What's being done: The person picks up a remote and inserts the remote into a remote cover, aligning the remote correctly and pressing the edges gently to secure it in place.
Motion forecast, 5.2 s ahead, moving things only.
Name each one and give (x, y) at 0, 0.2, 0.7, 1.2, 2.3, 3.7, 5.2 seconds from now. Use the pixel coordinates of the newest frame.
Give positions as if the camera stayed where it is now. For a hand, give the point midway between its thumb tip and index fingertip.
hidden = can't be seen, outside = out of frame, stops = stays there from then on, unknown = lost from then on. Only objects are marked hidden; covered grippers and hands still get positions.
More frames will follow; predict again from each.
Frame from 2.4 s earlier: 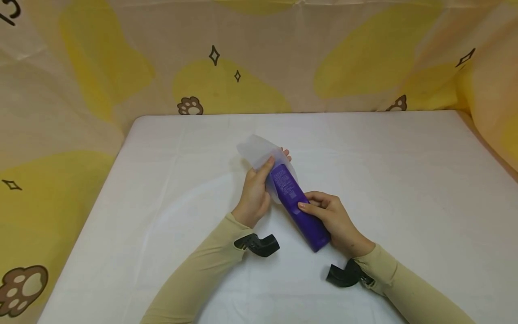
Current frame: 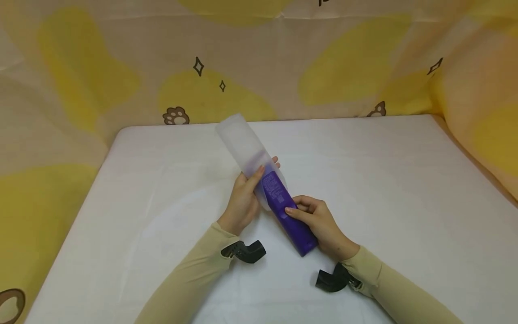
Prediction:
purple remote control: (282, 204) (283, 204) (279, 213) (282, 213) (284, 214) (284, 213) (272, 194)
translucent silicone remote cover: (251, 159) (251, 160) (244, 168) (246, 168) (253, 171) (257, 173) (254, 155)
left hand: (262, 161) (262, 162) (259, 161) (264, 164) (274, 171) (277, 177) (256, 161)

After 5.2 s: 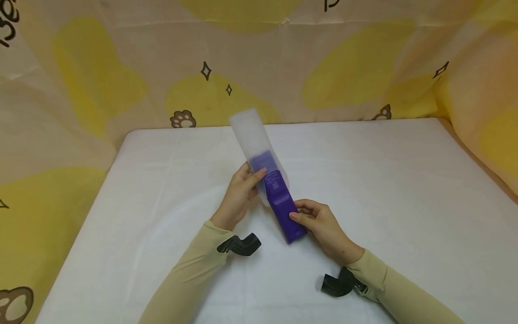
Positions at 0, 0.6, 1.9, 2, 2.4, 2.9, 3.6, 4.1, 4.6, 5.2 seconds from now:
translucent silicone remote cover: (260, 157) (263, 158) (266, 159) (265, 160) (263, 159) (263, 160) (266, 164) (269, 165) (266, 164) (271, 164)
left hand: (262, 163) (265, 167) (266, 168) (266, 168) (263, 167) (264, 166) (268, 170) (269, 171) (267, 171) (272, 174)
right hand: (286, 213) (287, 211) (286, 210) (286, 211) (285, 215) (286, 217) (286, 219) (285, 218) (280, 226) (282, 226)

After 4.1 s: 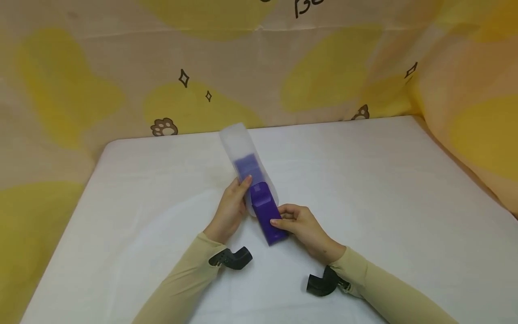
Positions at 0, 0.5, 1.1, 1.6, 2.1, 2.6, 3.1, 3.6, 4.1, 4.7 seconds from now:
purple remote control: (261, 198) (257, 198) (260, 197) (262, 192) (262, 189) (253, 193) (255, 192) stops
left hand: (250, 175) (248, 174) (252, 177) (257, 176) (260, 176) (242, 165) (245, 168) (249, 171) (253, 174) (241, 167)

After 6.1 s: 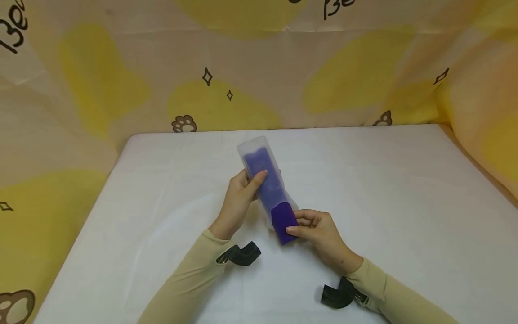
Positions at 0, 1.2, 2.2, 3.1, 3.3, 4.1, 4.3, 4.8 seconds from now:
translucent silicone remote cover: (267, 182) (272, 186) hidden (275, 189) (275, 188) (264, 183) stops

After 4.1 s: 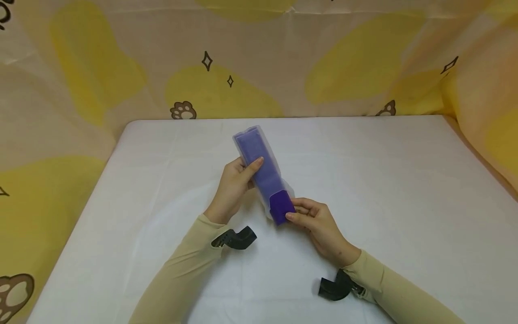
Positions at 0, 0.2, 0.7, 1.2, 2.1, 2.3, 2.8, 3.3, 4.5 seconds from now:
purple remote control: (266, 176) (266, 177) (267, 175) (271, 176) (275, 176) (275, 176) (273, 175) (272, 177) (278, 183)
translucent silicone remote cover: (265, 173) (264, 173) (266, 172) (270, 172) (274, 173) (274, 174) (272, 173) (271, 176) (276, 180)
left hand: (260, 158) (261, 158) (261, 158) (271, 169) (285, 182) (285, 183) (284, 181) (276, 176) (279, 179)
right hand: (282, 210) (283, 211) (287, 208) (289, 209) (289, 210) (289, 211) (290, 209) (298, 200) (299, 203)

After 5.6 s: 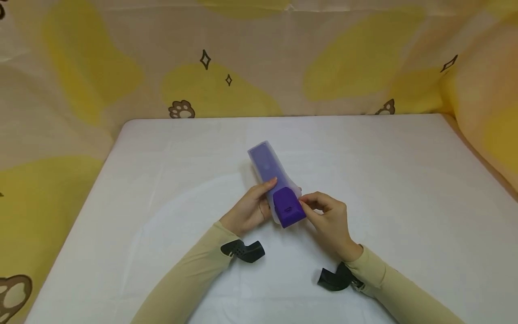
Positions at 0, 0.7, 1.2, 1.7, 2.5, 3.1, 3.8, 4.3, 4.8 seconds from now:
purple remote control: (277, 183) (268, 182) (262, 176) (265, 177) (268, 180) (267, 179) (263, 172) stops
translucent silicone remote cover: (275, 181) (268, 183) (262, 177) (265, 178) (269, 183) (269, 182) (265, 175) stops
left hand: (279, 181) (273, 182) (264, 171) (271, 180) stops
right hand: (299, 204) (295, 209) (293, 203) (292, 207) stops

